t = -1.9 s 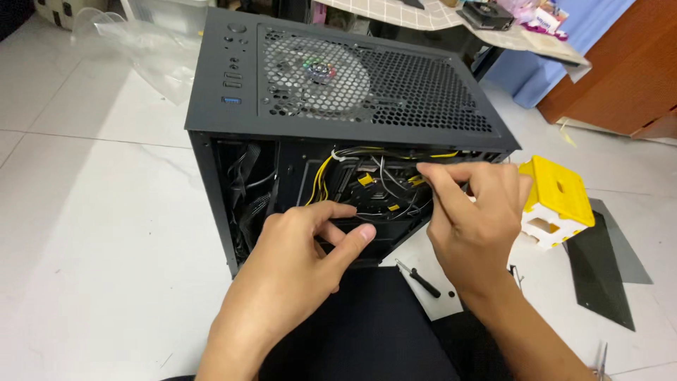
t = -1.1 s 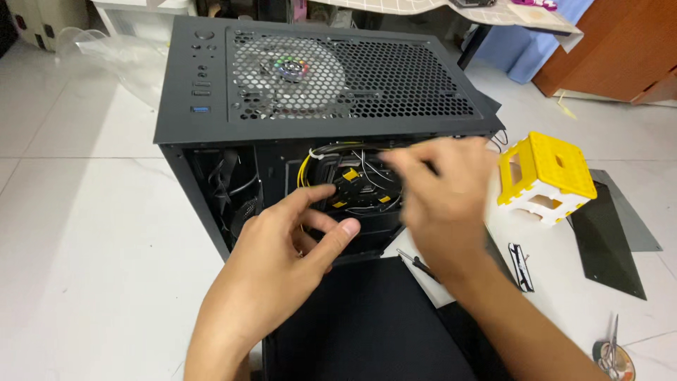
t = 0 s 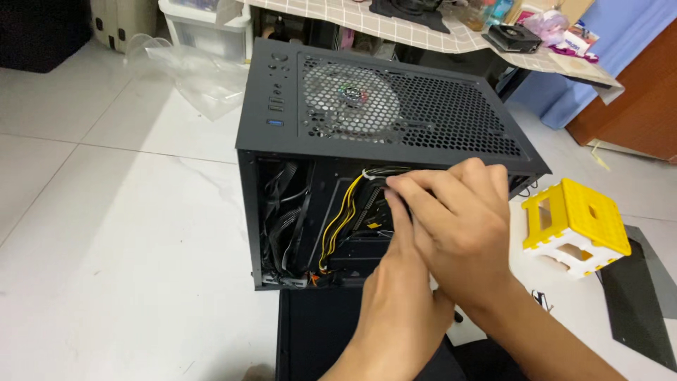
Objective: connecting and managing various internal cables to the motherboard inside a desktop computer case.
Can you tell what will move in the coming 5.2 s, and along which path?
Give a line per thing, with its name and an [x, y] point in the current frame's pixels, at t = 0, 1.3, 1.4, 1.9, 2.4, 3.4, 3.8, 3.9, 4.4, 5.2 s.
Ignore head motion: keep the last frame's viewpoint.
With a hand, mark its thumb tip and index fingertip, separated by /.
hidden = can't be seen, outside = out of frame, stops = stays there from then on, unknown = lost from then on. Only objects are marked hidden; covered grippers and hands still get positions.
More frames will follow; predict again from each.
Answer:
thin black-and-white cable with connector: hidden [447, 231] [447, 231] [451, 230] [434, 222] [429, 223] [431, 223] [432, 225] [420, 226] [424, 230]
left hand: [445, 283]/[388, 193] [398, 204]/[394, 198] [396, 205]/[397, 206] [426, 238]/[426, 226] [409, 248]/[417, 227] [406, 250]/[412, 225] [406, 248]/[413, 226] [405, 248]/[413, 225] [390, 243]/[397, 220] [210, 191]/[194, 174]
right hand: [391, 185]/[395, 183] [569, 319]/[576, 319] [563, 317]/[569, 317] [452, 210]/[460, 207] [458, 203]/[460, 201] [459, 205]/[456, 201] [453, 203]/[457, 199] [457, 200]/[461, 198] [452, 199]/[450, 198] [461, 218]/[459, 201]

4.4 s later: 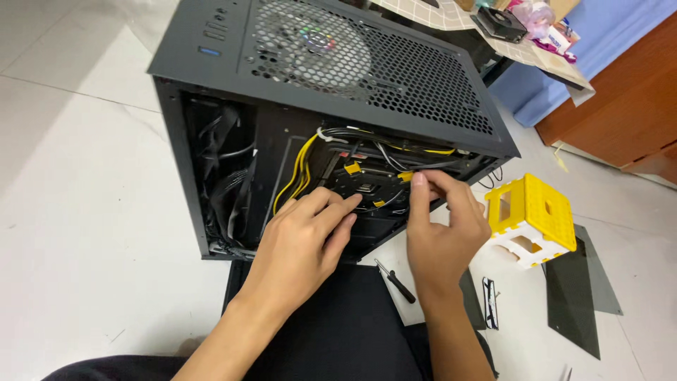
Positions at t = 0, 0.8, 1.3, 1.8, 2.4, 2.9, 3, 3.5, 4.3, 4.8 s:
thin black-and-white cable with connector: [385, 203] [389, 207] [380, 208] [390, 207] [406, 208] [407, 210] [412, 209] [421, 209] [419, 206] [393, 211]
left hand: [351, 219]/[361, 195] [126, 132]/[102, 105] [131, 151]/[147, 150] [150, 164]/[147, 168] [171, 229]/[170, 221] [178, 227]/[178, 218] [178, 225]/[178, 216] [181, 222]/[182, 213] [394, 179]/[364, 160] [383, 186]/[372, 179]
right hand: [423, 177]/[421, 176] [429, 199]/[430, 180] [377, 213]/[383, 209] [382, 210]/[382, 211] [403, 206]/[397, 214] [405, 208]/[400, 215] [410, 207]/[407, 212] [434, 196]/[433, 193] [420, 197]/[424, 195] [396, 204]/[397, 201]

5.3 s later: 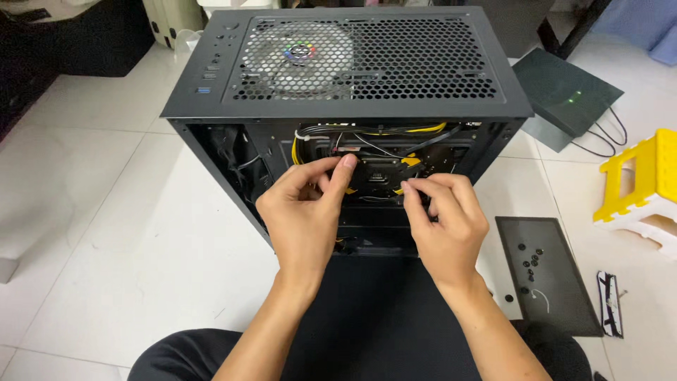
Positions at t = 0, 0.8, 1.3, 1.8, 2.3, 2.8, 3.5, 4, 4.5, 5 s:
thin black-and-white cable with connector: [398, 194] [416, 184] [417, 186] [419, 186] [420, 187] [422, 185] [425, 181] [427, 183] [422, 182] [422, 184]
left hand: [350, 161]/[339, 158] [369, 157]/[345, 158] [370, 158]/[354, 177] [409, 159]/[402, 156] [416, 157]/[409, 155] [421, 159]/[413, 157] [418, 159]/[408, 155] [418, 158]/[414, 155] [413, 155]/[405, 148] [415, 154]/[405, 149]
right hand: [410, 179]/[413, 180] [439, 172]/[439, 176] [438, 161]/[438, 163] [439, 159]/[439, 158] [441, 157]/[448, 153] [443, 159]/[442, 158] [441, 156]/[437, 159] [446, 157]/[440, 160] [441, 156]/[436, 159] [439, 157]/[430, 162]

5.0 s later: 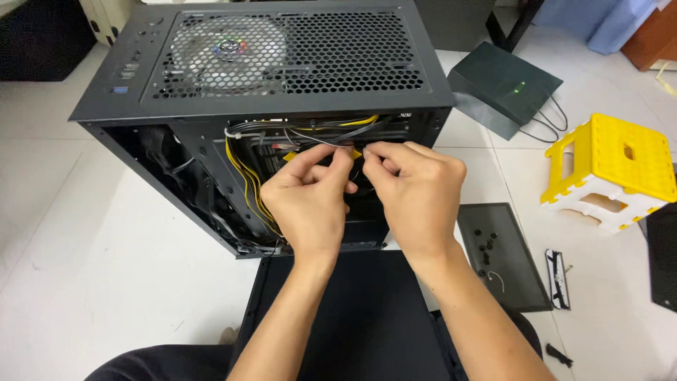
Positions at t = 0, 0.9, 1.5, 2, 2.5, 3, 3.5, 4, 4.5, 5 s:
thin black-and-white cable with connector: [360, 178] [371, 182] [371, 186] [362, 188] [354, 178] [344, 191] [339, 193] [347, 193] [354, 191] [358, 194]
left hand: [351, 148]/[341, 144] [343, 150]/[335, 151] [343, 151]/[335, 154] [344, 152]/[338, 156] [331, 150]/[326, 155] [269, 212]/[260, 215] [134, 210]/[161, 226] [336, 204]/[337, 200] [348, 194]/[347, 195] [349, 199]/[338, 201]
right hand: [374, 149]/[365, 155] [395, 146]/[407, 156] [402, 185]/[405, 187] [376, 171]/[374, 162] [366, 171]/[367, 165] [362, 177]/[360, 167] [369, 202]/[370, 196] [359, 191]/[365, 193] [363, 193]/[362, 192] [368, 197]/[378, 194]

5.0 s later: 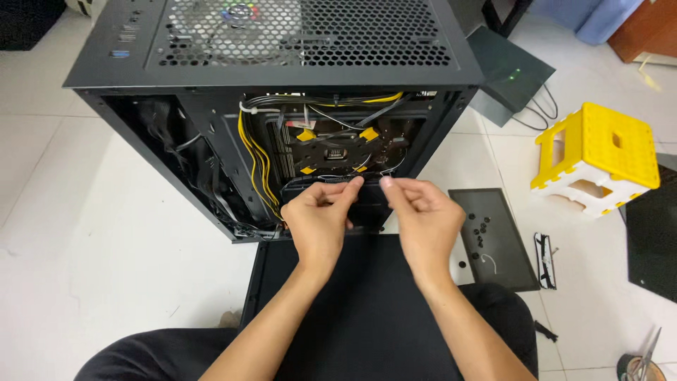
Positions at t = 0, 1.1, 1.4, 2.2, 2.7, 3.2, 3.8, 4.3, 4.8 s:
right hand: [381, 180]/[391, 177] [399, 175]/[409, 164] [398, 173]/[401, 172] [389, 181]/[391, 174] [388, 168]/[390, 170] [386, 170]/[389, 170] [385, 168]/[390, 170] [397, 151]/[394, 162] [392, 148]/[398, 142]

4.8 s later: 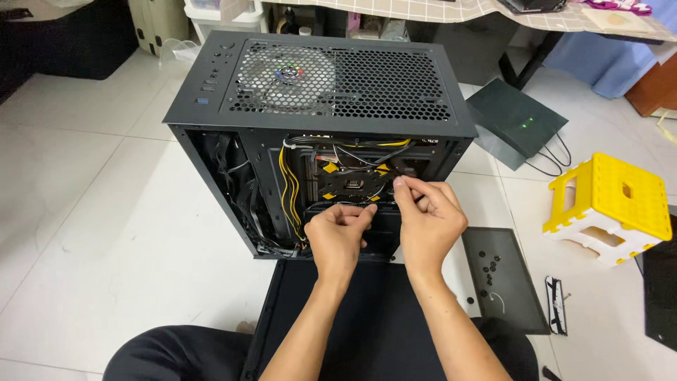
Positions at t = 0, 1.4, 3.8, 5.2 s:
white cable tie: [498, 297] [498, 297] hidden [342, 185]
left hand: [372, 210]/[365, 212] [369, 217]/[363, 220] [276, 300]/[270, 301] [312, 163]/[322, 134]
right hand: [400, 179]/[406, 175] [414, 186]/[419, 190] [475, 276]/[476, 278] [346, 198]/[342, 192]

